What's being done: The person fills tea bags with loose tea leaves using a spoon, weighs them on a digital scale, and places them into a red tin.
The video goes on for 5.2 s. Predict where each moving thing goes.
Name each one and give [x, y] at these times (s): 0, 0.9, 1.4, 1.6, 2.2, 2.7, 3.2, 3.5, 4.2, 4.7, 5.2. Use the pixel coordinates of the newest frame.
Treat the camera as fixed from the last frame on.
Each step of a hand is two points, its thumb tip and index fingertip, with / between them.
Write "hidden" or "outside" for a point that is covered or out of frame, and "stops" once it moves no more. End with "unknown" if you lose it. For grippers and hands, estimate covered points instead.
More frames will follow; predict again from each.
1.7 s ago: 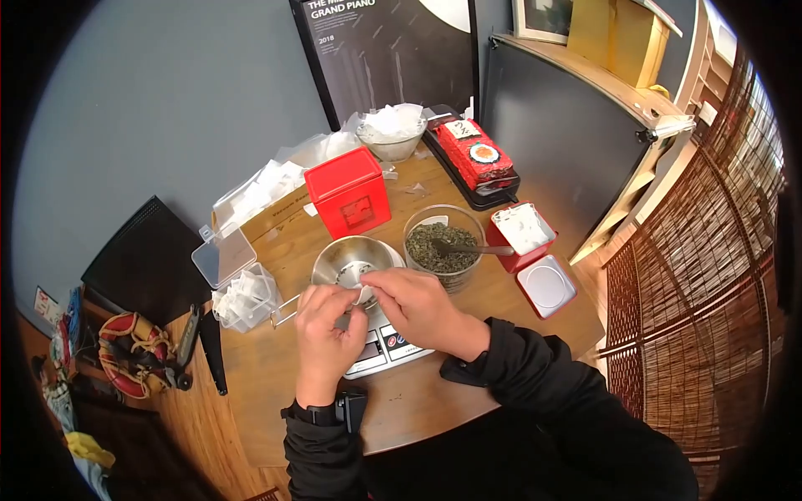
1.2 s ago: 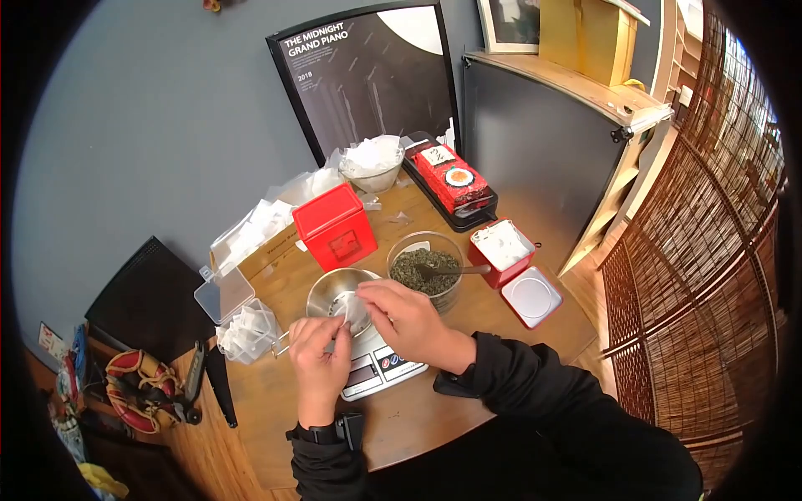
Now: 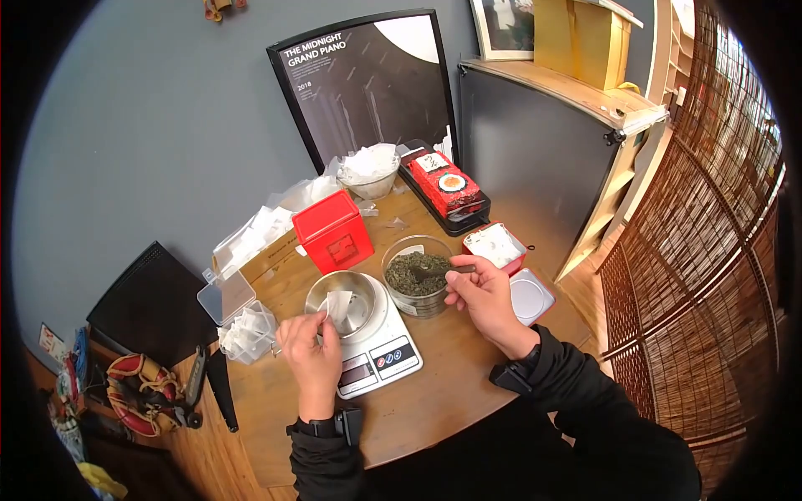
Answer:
metal spoon: [445, 271] [446, 265] [452, 261] [457, 258] [459, 257] [431, 269] [401, 289] [399, 295] [383, 293] [369, 295] [353, 298]
left hand: [325, 321]/[324, 318] [329, 322]/[327, 318] [330, 322]/[328, 318] [331, 321]/[327, 318] [331, 322]/[328, 317] [344, 322]/[344, 314] [350, 320]/[350, 314] [345, 321]/[340, 309] [345, 323]/[337, 305] [346, 321]/[337, 302] [340, 321]/[329, 301]
right hand: [449, 275]/[449, 262] [454, 258]/[449, 262] [467, 247]/[458, 253] [478, 243]/[467, 248] [485, 241]/[474, 247] [477, 249]/[461, 255] [438, 270]/[425, 275] [427, 277]/[419, 281] [403, 281]/[396, 283] [380, 290]/[377, 287] [359, 293]/[362, 290]

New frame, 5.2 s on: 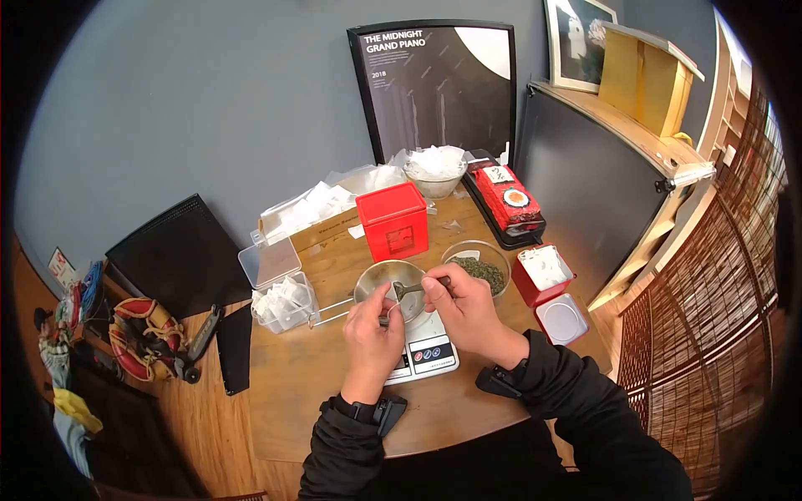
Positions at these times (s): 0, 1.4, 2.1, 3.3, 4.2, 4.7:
metal spoon: [420, 287] [413, 287] [494, 267] [507, 270] [501, 271] [455, 281]
right hand: [426, 283]/[426, 281] [422, 287]/[421, 284] [513, 258]/[505, 264] [532, 252]/[521, 260] [538, 256]/[525, 260] [495, 266]/[483, 270]

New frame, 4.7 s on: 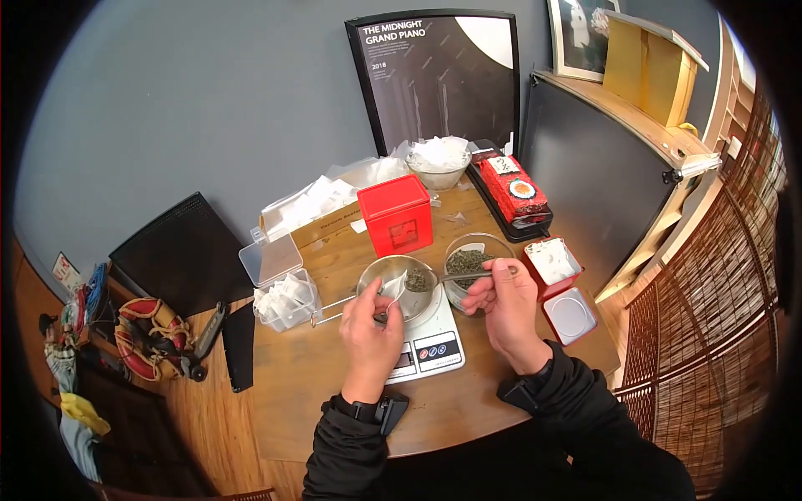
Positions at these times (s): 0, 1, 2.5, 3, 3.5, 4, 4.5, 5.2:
metal spoon: [460, 277] [429, 291] [413, 286] [419, 286] [501, 272] [511, 272] [518, 270] [474, 284]
left hand: [393, 306]/[379, 282] [391, 308]/[381, 283] [389, 304]/[373, 279] [383, 304]/[369, 280] [381, 303]/[363, 276] [384, 304]/[366, 279] [388, 306]/[370, 281] [392, 307]/[375, 282]
right hand: [502, 261]/[489, 265] [445, 289]/[440, 286] [418, 284]/[423, 283] [431, 290]/[430, 285] [519, 261]/[513, 267] [532, 258]/[520, 266] [547, 257]/[535, 262] [522, 269]/[506, 274]

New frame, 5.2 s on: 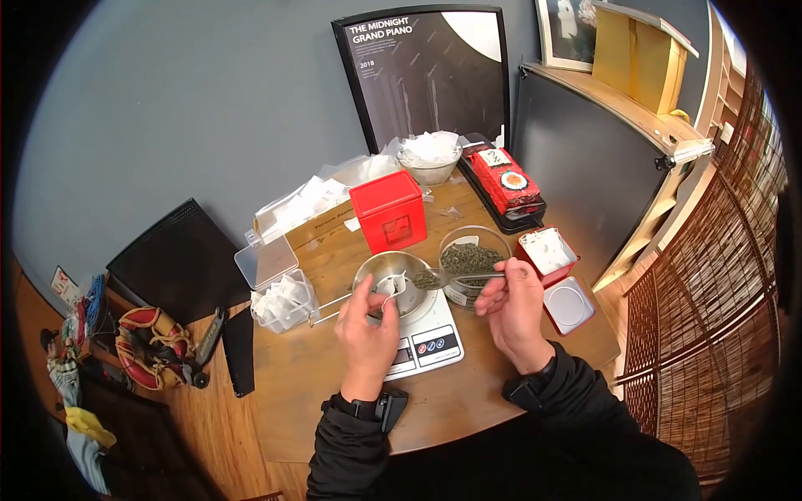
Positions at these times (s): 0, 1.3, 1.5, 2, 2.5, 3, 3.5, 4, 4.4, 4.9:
white tea bag: [392, 287] [385, 285] [384, 285] [383, 286] [391, 286] [372, 281] stops
metal spoon: [469, 277] [420, 283] [418, 283] [419, 281] [456, 273] [475, 269] [501, 261] [497, 264] [497, 265] [503, 261]
left hand: [388, 303]/[370, 279] [386, 302]/[370, 278] [388, 304]/[372, 280] [384, 300]/[364, 276] [383, 293]/[359, 271] [358, 289]/[336, 271] [431, 337]/[426, 327] [439, 338]/[423, 339] stops
right hand: [516, 260]/[500, 265] [425, 281]/[428, 280] [425, 283]/[428, 281] [428, 286]/[428, 283] [482, 283]/[476, 275] [499, 278]/[492, 272] [524, 267]/[516, 261] stops

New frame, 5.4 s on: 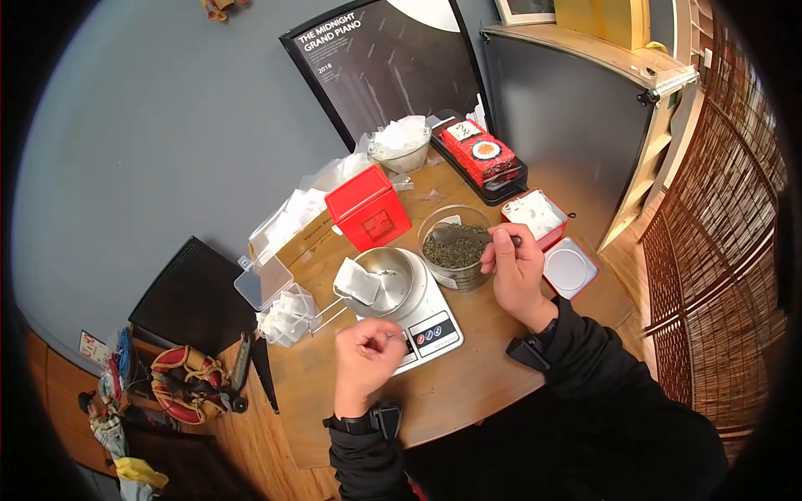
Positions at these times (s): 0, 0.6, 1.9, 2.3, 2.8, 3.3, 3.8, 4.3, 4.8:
white tea bag: [357, 282] [357, 282] [310, 279] [285, 302] [287, 309] hidden hidden hidden hidden
left hand: [406, 344]/[406, 341] [330, 312]/[328, 312] [286, 286]/[294, 288] [265, 306]/[271, 311] [285, 318]/[284, 322] [281, 311]/[279, 312] [313, 307]/[313, 311] stops

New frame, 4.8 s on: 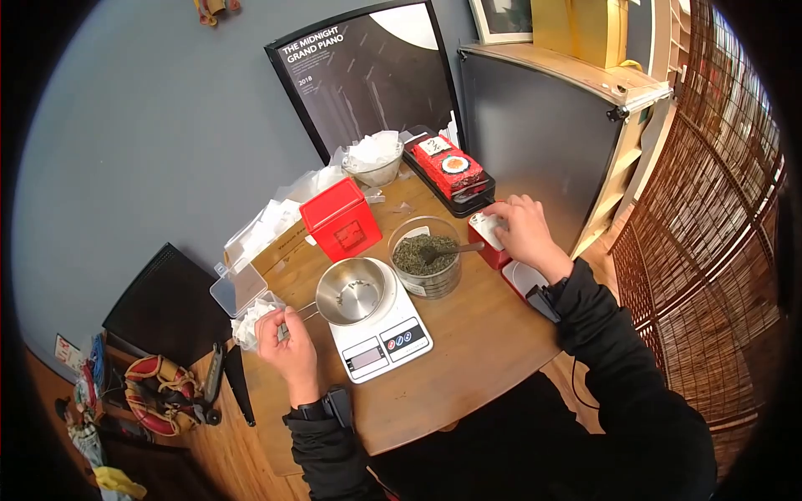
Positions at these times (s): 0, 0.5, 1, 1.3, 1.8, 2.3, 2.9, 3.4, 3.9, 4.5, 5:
white tea bag: hidden hidden [500, 226] [502, 222] [503, 218] [507, 208] [465, 297] [377, 324] [383, 328] [377, 314] [376, 310]
left hand: [287, 313]/[287, 317] [286, 313]/[287, 317] [287, 314]/[287, 317] [287, 313]/[287, 317] [287, 313]/[288, 317] [287, 313]/[287, 317] [314, 318]/[303, 313] [373, 333]/[369, 318] [367, 323]/[364, 310] [387, 326]/[373, 315] [363, 319]/[360, 311]
right hand: [500, 228]/[492, 215] [493, 229]/[488, 225] [505, 220]/[507, 215] [508, 212]/[511, 211] [514, 204]/[515, 202] [521, 194]/[525, 194] [479, 272]/[482, 262] [388, 329]/[377, 305] [400, 324]/[386, 297] [386, 326]/[379, 305] [394, 310]/[391, 288]

